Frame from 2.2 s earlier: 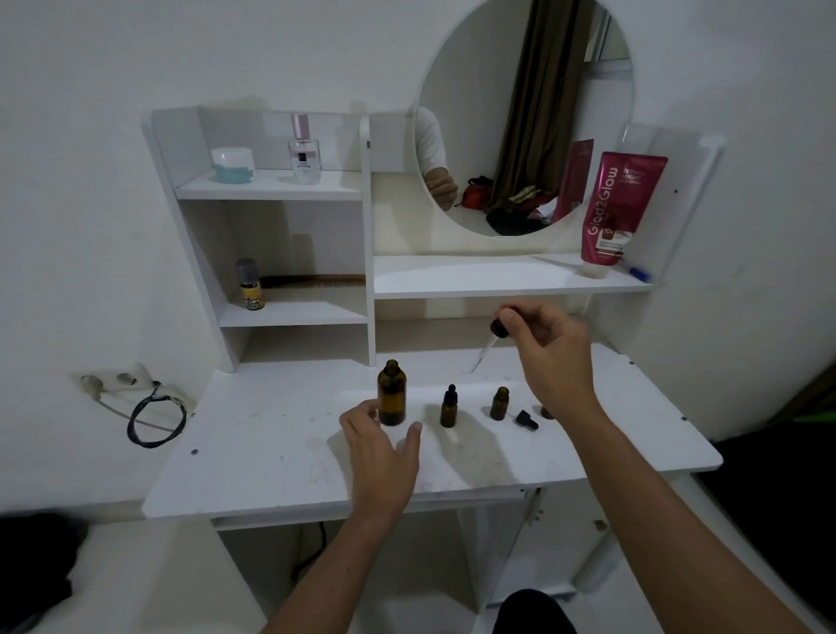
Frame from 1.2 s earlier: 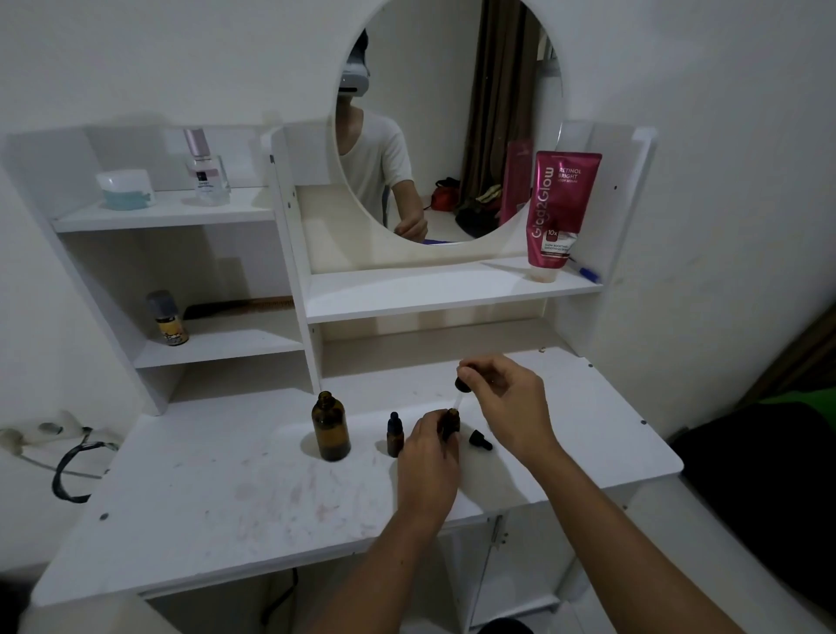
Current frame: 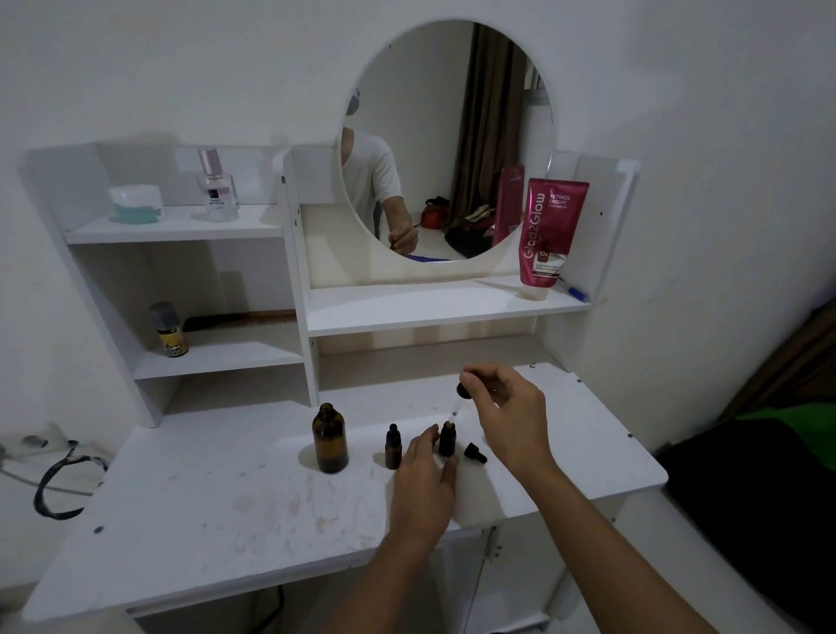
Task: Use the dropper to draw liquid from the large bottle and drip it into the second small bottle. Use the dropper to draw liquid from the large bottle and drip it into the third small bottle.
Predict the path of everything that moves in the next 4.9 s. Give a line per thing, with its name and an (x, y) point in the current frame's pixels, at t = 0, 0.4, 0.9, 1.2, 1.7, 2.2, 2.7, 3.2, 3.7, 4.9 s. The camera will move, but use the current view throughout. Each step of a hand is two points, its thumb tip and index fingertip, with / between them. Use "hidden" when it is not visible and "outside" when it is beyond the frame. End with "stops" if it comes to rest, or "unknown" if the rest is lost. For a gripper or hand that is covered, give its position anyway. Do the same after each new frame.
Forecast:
large glass dropper with black cap: (464, 391) (411, 391) (341, 368) (340, 360) (353, 360) (329, 391) (330, 406) stops
small black dropper cap: (475, 454) (475, 454) (475, 454) (475, 454) (475, 454) (475, 454) (475, 454) (475, 454) hidden (491, 433)
left hand: (452, 452)/(437, 425) (402, 476)/(396, 454) (351, 459)/(312, 432) (343, 454)/(323, 433) (342, 456)/(321, 433) (341, 454)/(323, 434) (342, 454)/(324, 434) (341, 455)/(317, 433) (356, 467)/(315, 446) (453, 443)/(447, 424)
right hand: (469, 379)/(466, 375) (417, 377)/(414, 373) (347, 353)/(344, 347) (345, 345)/(343, 339) (356, 346)/(355, 340) (327, 379)/(325, 375) (322, 400)/(322, 393) (327, 401)/(329, 389) (385, 396)/(387, 378) (499, 446)/(499, 433)

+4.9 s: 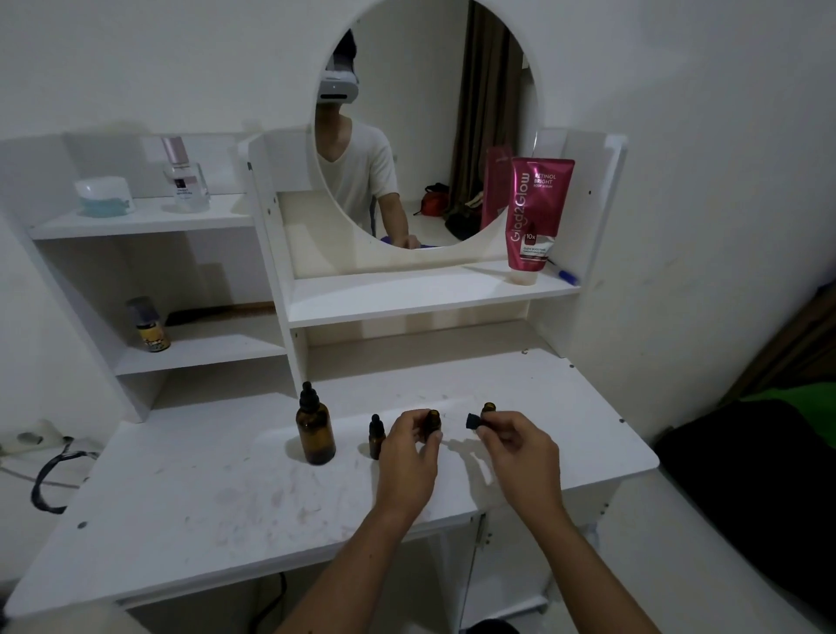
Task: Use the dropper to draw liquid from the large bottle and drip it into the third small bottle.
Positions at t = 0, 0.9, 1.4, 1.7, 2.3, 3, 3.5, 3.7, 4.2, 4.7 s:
small black dropper cap: (475, 421) (432, 418) (432, 413) (430, 418) (435, 415) stops
left hand: (438, 432)/(432, 412) (435, 430)/(436, 417) (435, 431)/(438, 421) (433, 428)/(437, 418) (435, 432)/(435, 419) (437, 441)/(421, 413) (327, 468)/(306, 460) (324, 451)/(290, 422) (325, 442)/(310, 418) (329, 444)/(311, 419)
right hand: (484, 434)/(484, 420) (431, 400)/(433, 393) (426, 403)/(436, 391) (432, 401)/(433, 393) (439, 415)/(432, 401) (433, 416)/(434, 392) (343, 403)/(345, 381) (312, 393)/(314, 372) (315, 389)/(308, 390) (314, 375)/(306, 368)

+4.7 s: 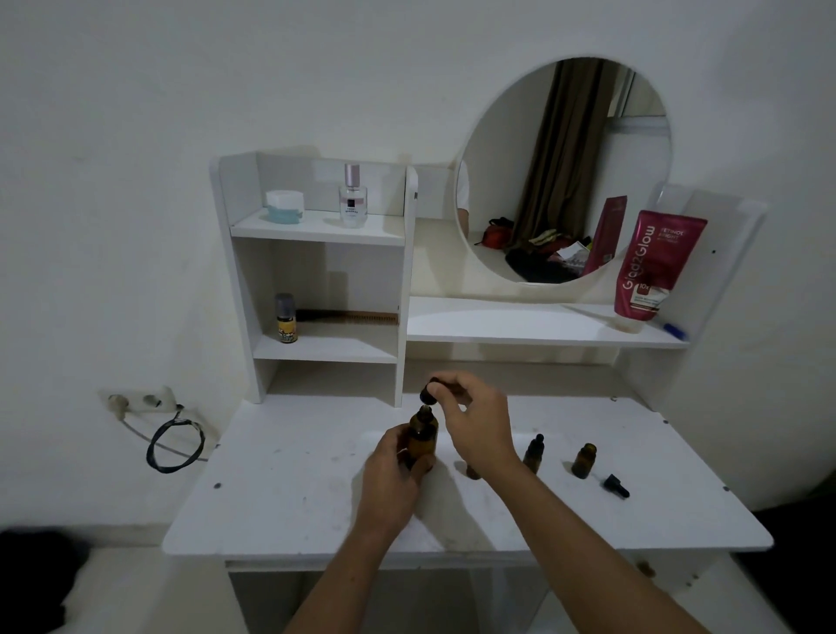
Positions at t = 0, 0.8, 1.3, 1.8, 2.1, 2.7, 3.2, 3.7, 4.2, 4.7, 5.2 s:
large glass dropper with black cap: (428, 393) (570, 393) (643, 411) (611, 427) (607, 431) (637, 405) (524, 381) (456, 366) (428, 401) (436, 383) (500, 365)
left hand: (431, 455)/(415, 428) (498, 491)/(475, 471) (607, 477)/(581, 439) (588, 462)/(589, 448) (585, 461)/(587, 448) (571, 498)/(555, 464) (437, 481)/(422, 470) (430, 459)/(408, 429) (426, 454)/(410, 431) (431, 456)/(407, 428) (465, 475)/(438, 455)
right hand: (439, 387)/(432, 380) (584, 388)/(580, 373) (656, 405)/(653, 394) (620, 421)/(617, 416) (618, 425)/(612, 426) (649, 400)/(645, 388) (539, 373)/(534, 362) (469, 358)/(464, 348) (436, 389)/(430, 390) (446, 373)/(442, 361) (513, 355)/(509, 344)

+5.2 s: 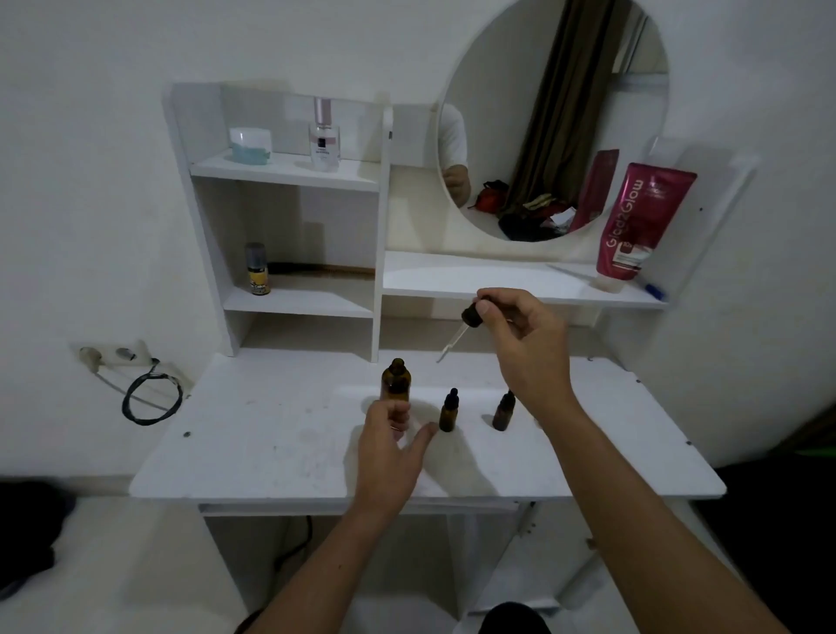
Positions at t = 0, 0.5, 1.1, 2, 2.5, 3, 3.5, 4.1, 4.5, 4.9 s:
large glass dropper with black cap: (472, 316) (608, 365) (590, 378) (574, 388) (594, 366) (507, 350) (431, 321) (399, 354) (397, 359) (403, 340)
left hand: (435, 427)/(410, 407) (560, 446)/(538, 411) (563, 421)/(556, 400) (556, 419)/(558, 405) (553, 428)/(537, 395) (473, 461)/(472, 440) (407, 416)/(372, 380) (402, 409)/(386, 385) stops
right hand: (485, 307)/(481, 295) (621, 359)/(620, 349) (601, 374)/(597, 366) (584, 382)/(577, 379) (604, 362)/(600, 350) (520, 344)/(518, 329) (445, 316)/(443, 302) (408, 348)/(403, 341) (407, 351)/(402, 350) (411, 333)/(406, 325)

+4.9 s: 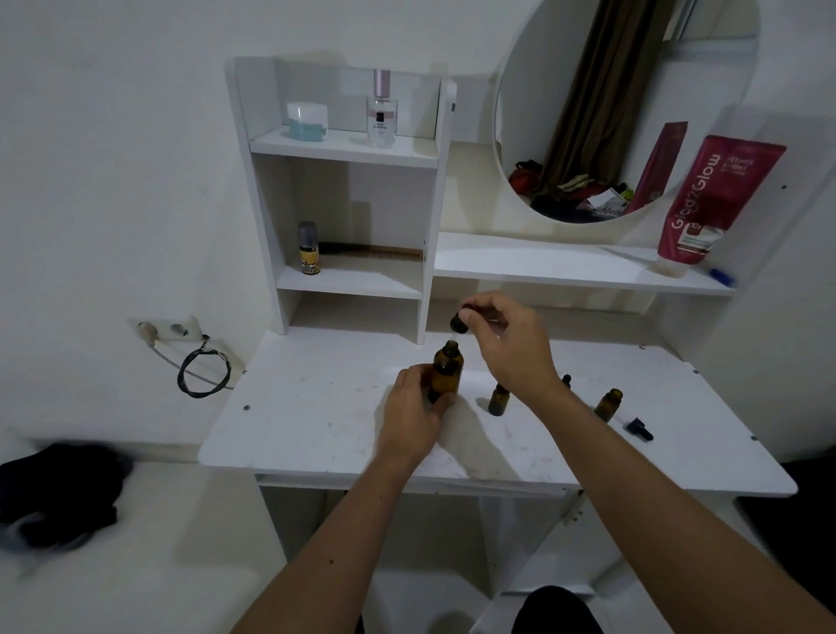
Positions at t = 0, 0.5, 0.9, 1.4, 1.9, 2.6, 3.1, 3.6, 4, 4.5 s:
large glass dropper with black cap: (460, 322) (539, 323) (652, 373) (690, 388) (674, 362) (666, 360) (632, 377) (634, 373) (632, 374) (658, 343)
left hand: (453, 391)/(435, 368) (467, 411)/(441, 390) (566, 442)/(555, 416) (636, 442)/(617, 410) (622, 419)/(598, 386) (609, 409)/(602, 393) (607, 408)/(603, 394) (608, 408)/(602, 395) (607, 408)/(604, 395) (609, 433)/(587, 393)
right hand: (468, 314)/(464, 306) (555, 317)/(551, 303) (670, 369)/(667, 358) (709, 385)/(706, 374) (694, 359)/(692, 349) (686, 357)/(684, 347) (650, 371)/(646, 363) (650, 367)/(644, 357) (649, 370)/(640, 366) (675, 338)/(672, 324)

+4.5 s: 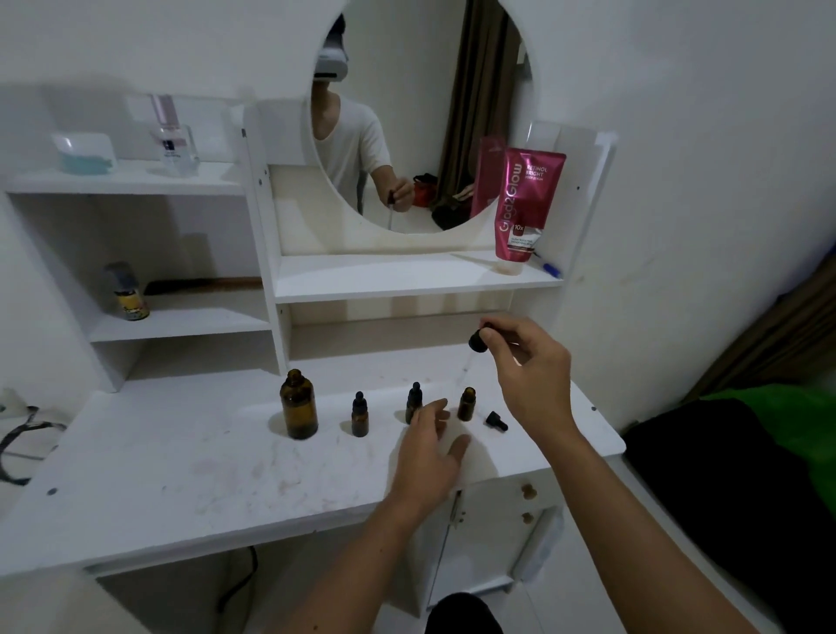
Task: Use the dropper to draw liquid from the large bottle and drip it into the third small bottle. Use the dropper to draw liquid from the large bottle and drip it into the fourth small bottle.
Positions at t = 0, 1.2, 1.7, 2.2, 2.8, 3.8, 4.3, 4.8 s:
large glass dropper with black cap: (479, 341) (298, 351) (294, 373) stops
small black dropper cap: (496, 421) (496, 421) (496, 421) (496, 421) (496, 421) (501, 379) (470, 390) (468, 392)
left hand: (464, 433)/(443, 397) (305, 419)/(287, 397) (304, 421)/(288, 398) (302, 434)/(268, 413) (468, 447)/(448, 408) (472, 410)/(469, 393) stops
right hand: (489, 335)/(485, 322) (303, 343)/(297, 330) (302, 364)/(301, 349) (412, 389)/(410, 374) (502, 430)/(508, 420) (514, 383)/(510, 369) (483, 388)/(472, 374) (477, 389)/(470, 373)

